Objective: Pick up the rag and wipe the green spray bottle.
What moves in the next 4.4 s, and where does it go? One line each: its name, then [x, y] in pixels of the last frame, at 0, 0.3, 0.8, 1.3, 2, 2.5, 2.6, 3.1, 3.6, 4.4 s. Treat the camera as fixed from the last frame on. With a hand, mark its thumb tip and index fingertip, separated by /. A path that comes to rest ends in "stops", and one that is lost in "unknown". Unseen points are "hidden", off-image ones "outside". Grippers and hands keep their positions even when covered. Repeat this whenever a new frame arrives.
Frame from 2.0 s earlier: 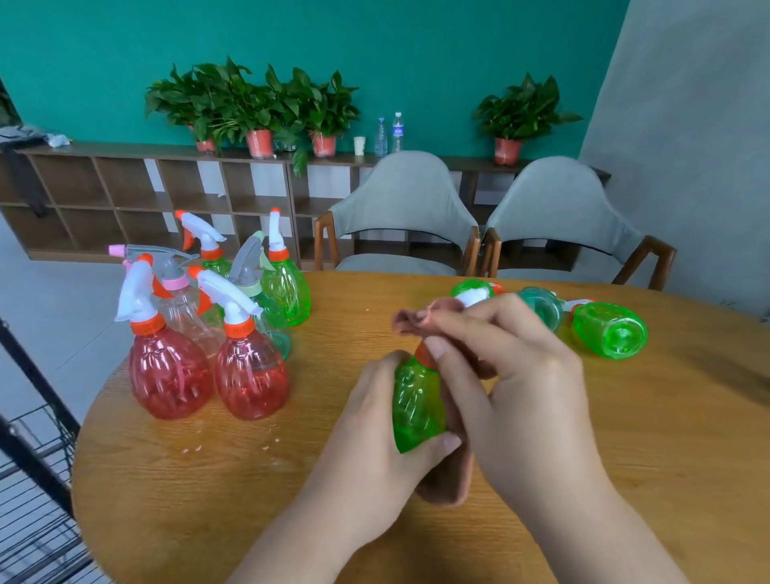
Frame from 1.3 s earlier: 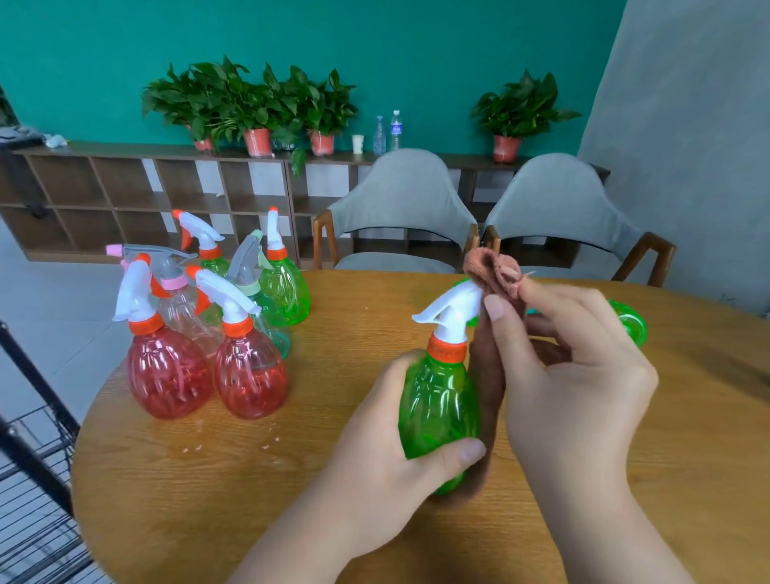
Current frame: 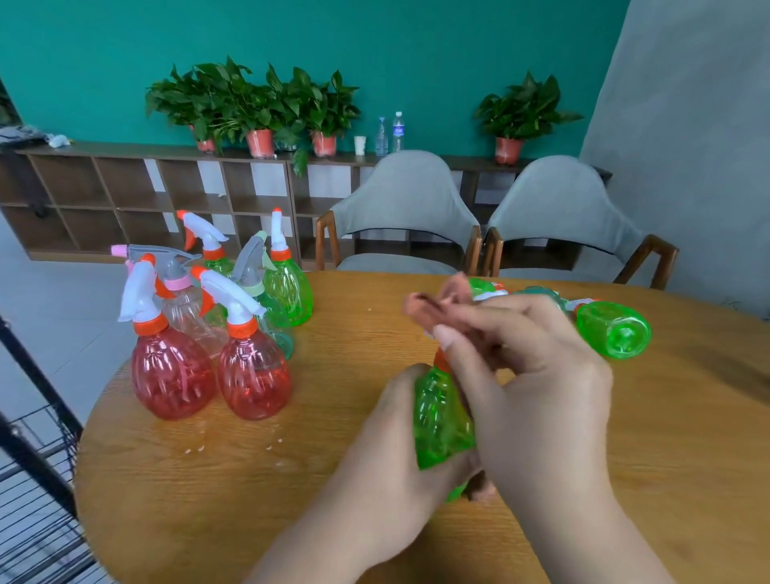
green spray bottle: [442, 412] [433, 403] [432, 392] [355, 314] [329, 292] [330, 305] stops
green spray bottle: [481, 288] [481, 288] [481, 288] [481, 288] [481, 288] [481, 288] [481, 288] [481, 288] [487, 292] [474, 273]
brown rag: [463, 337] [487, 386] [493, 429] [489, 342] [483, 326] [524, 334] [531, 338] [565, 342] [560, 318] [549, 319]
left hand: [487, 450]/[446, 360] [472, 444]/[422, 348] [462, 412]/[434, 360] [397, 321]/[344, 302] [358, 299]/[300, 284] [386, 286]/[361, 299] [397, 291]/[401, 317] [485, 309]/[451, 282] [506, 302]/[448, 274] [479, 326]/[434, 270]
right hand: [447, 333]/[455, 308] [507, 307]/[502, 288] [459, 342]/[454, 323] [531, 271]/[527, 243] [509, 282]/[506, 275] [559, 289]/[561, 283] [566, 296]/[571, 289] [604, 302]/[601, 286] [587, 294]/[588, 275] [586, 289]/[577, 266]

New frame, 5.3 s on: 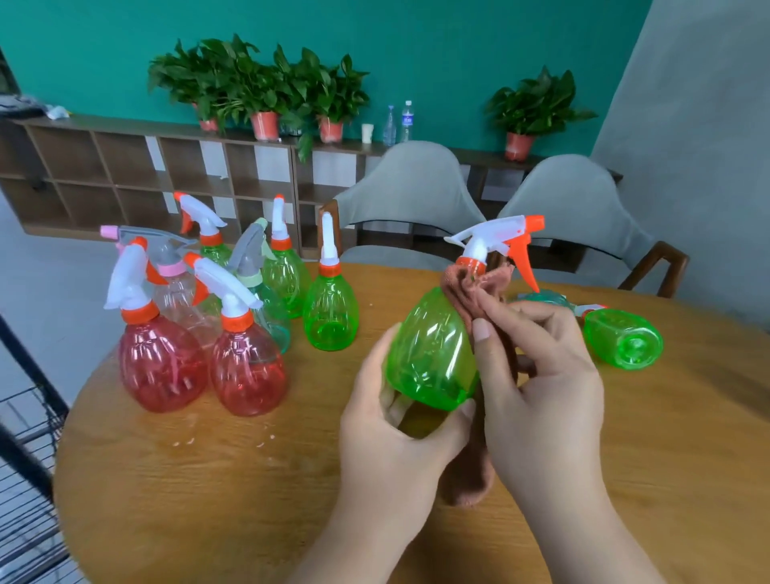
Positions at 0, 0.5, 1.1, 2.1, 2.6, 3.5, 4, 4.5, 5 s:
green spray bottle: [439, 337] [445, 337] [440, 336] [440, 340] [438, 346] [449, 348] [454, 349] [456, 350] [446, 345]
brown rag: [479, 379] [484, 395] [485, 400] [476, 397] [470, 362] [488, 419] [496, 406] [496, 407] [484, 394]
left hand: [471, 411]/[412, 330] [466, 413]/[407, 329] [471, 412]/[405, 334] [463, 411]/[401, 327] [460, 411]/[407, 331] [472, 411]/[433, 343] [476, 423]/[430, 339] [486, 425]/[424, 322] [477, 414]/[409, 319]
right hand: [480, 332]/[478, 297] [497, 333]/[497, 300] [492, 344]/[492, 306] [493, 346]/[486, 310] [483, 357]/[474, 321] [505, 350]/[490, 311] [513, 346]/[500, 311] [518, 349]/[506, 312] [503, 358]/[489, 322]

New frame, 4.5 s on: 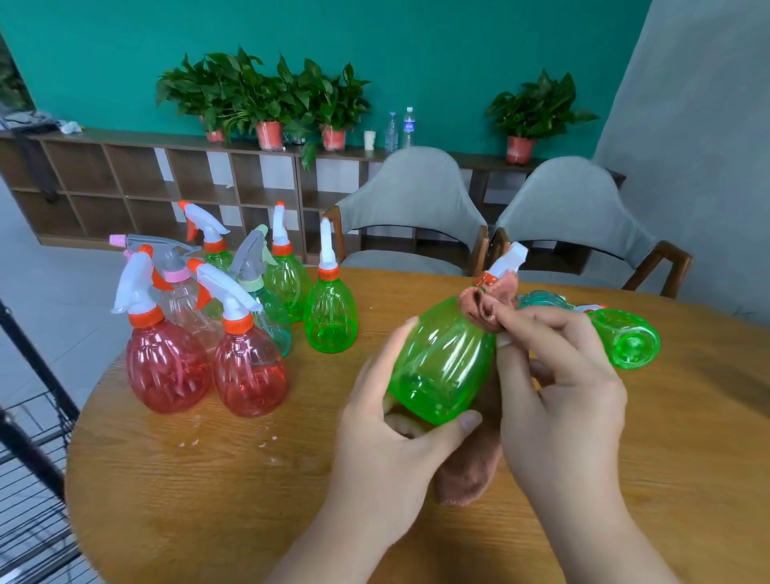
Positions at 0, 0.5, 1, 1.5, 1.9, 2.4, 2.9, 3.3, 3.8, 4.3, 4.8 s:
green spray bottle: [448, 349] [438, 344] [433, 340] [436, 354] [409, 359] [408, 364] [421, 372] [425, 374] [423, 387] [425, 376] [406, 328]
brown rag: [486, 403] [474, 391] [470, 406] [469, 406] [439, 410] [437, 409] [450, 426] [419, 354] [430, 355] [426, 345] [446, 319]
left hand: [477, 422]/[416, 322] [468, 411]/[400, 319] [444, 388]/[406, 324] [447, 401]/[414, 340] [424, 372]/[387, 318] [437, 394]/[374, 328] [447, 412]/[398, 323] [426, 417]/[414, 334] [430, 426]/[411, 331] [433, 417]/[400, 328] [437, 384]/[360, 319]
right hand: [507, 347]/[494, 311] [493, 356]/[477, 320] [487, 357]/[471, 326] [490, 354]/[478, 322] [457, 378]/[438, 346] [448, 381]/[435, 346] [466, 376]/[448, 344] [439, 392]/[416, 359] [443, 389]/[420, 352] [450, 377]/[432, 342] [385, 392]/[436, 315]

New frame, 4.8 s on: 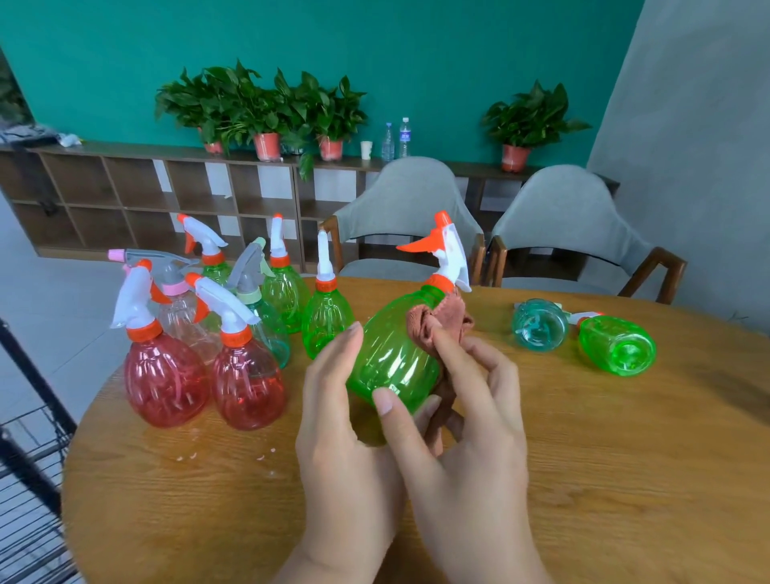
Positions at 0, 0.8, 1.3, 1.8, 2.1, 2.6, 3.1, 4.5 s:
green spray bottle: [403, 340] [429, 341] [401, 329] [427, 340] [440, 362] [402, 337] [403, 334] [428, 348]
brown rag: [442, 331] [465, 336] [432, 352] [460, 355] [479, 364] [411, 361] [406, 361] [412, 358]
left hand: [434, 395]/[357, 332] [434, 407]/[391, 333] [420, 400]/[388, 328] [429, 413]/[399, 334] [451, 440]/[416, 341] [410, 399]/[380, 336] [396, 398]/[367, 326] [432, 415]/[378, 326]
right hand: [382, 405]/[432, 327] [415, 382]/[452, 322] [422, 388]/[418, 350] [449, 368]/[442, 332] [482, 351]/[486, 321] [398, 392]/[392, 371] [393, 409]/[388, 360] [432, 372]/[425, 345]

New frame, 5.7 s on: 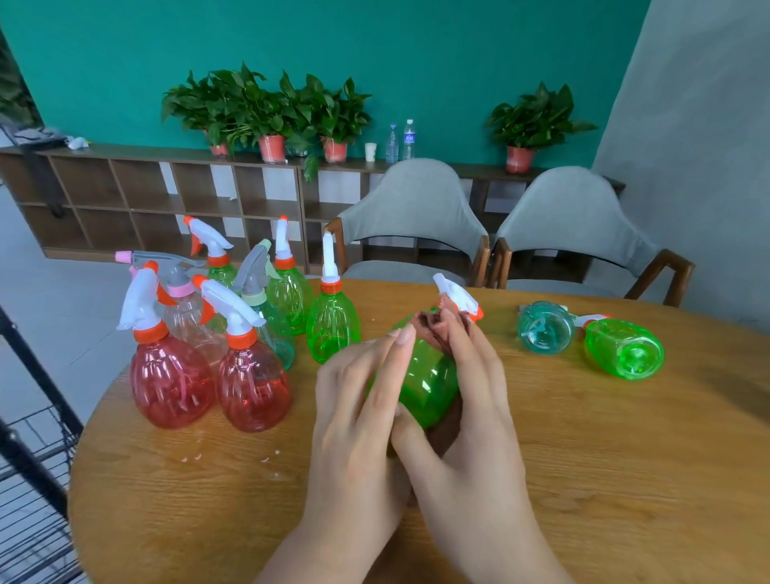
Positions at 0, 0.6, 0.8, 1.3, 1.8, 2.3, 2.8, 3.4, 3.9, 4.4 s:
green spray bottle: [428, 367] [431, 347] [417, 347] [410, 335] [434, 378] [405, 361] [426, 375] [440, 390] [436, 394] [440, 396]
brown rag: [440, 337] [477, 346] [447, 334] [422, 352] [451, 326] [440, 334] [474, 397] [476, 467] [473, 454] [479, 447]
left hand: [407, 404]/[396, 327] [466, 434]/[405, 331] [461, 426]/[389, 335] [414, 398]/[381, 334] [468, 437]/[414, 334] [466, 393]/[387, 315] [471, 417]/[414, 319] [480, 438]/[453, 340] [481, 444]/[452, 336] [482, 439]/[456, 334]
right hand: [390, 406]/[442, 315] [432, 411]/[472, 325] [404, 409]/[445, 319] [386, 402]/[398, 348] [491, 338]/[453, 304] [463, 358]/[446, 317] [463, 352]/[473, 320] [476, 362]/[473, 346] [471, 370]/[468, 350] [473, 370]/[466, 349]

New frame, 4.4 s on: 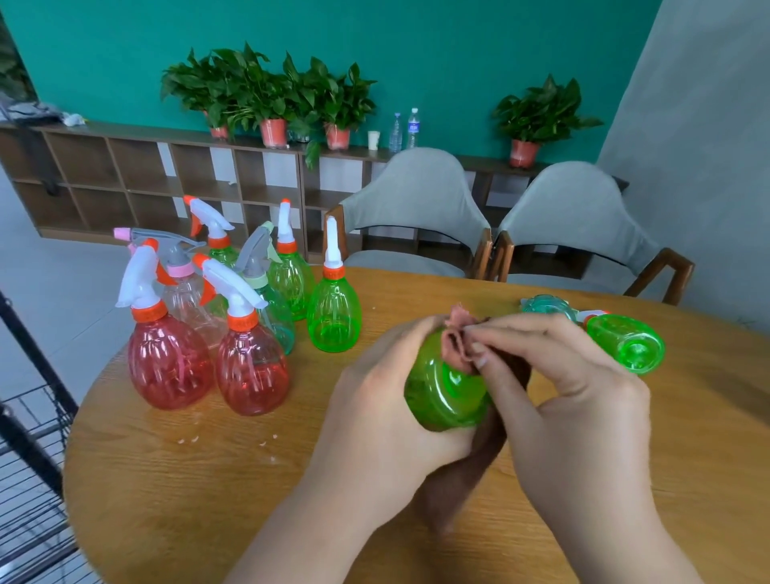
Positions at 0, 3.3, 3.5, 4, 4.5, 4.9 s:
green spray bottle: [445, 383] hidden [525, 316] [480, 316] [446, 327] [459, 362]
brown rag: [484, 434] hidden [483, 434] [529, 312] [475, 327] [506, 400]

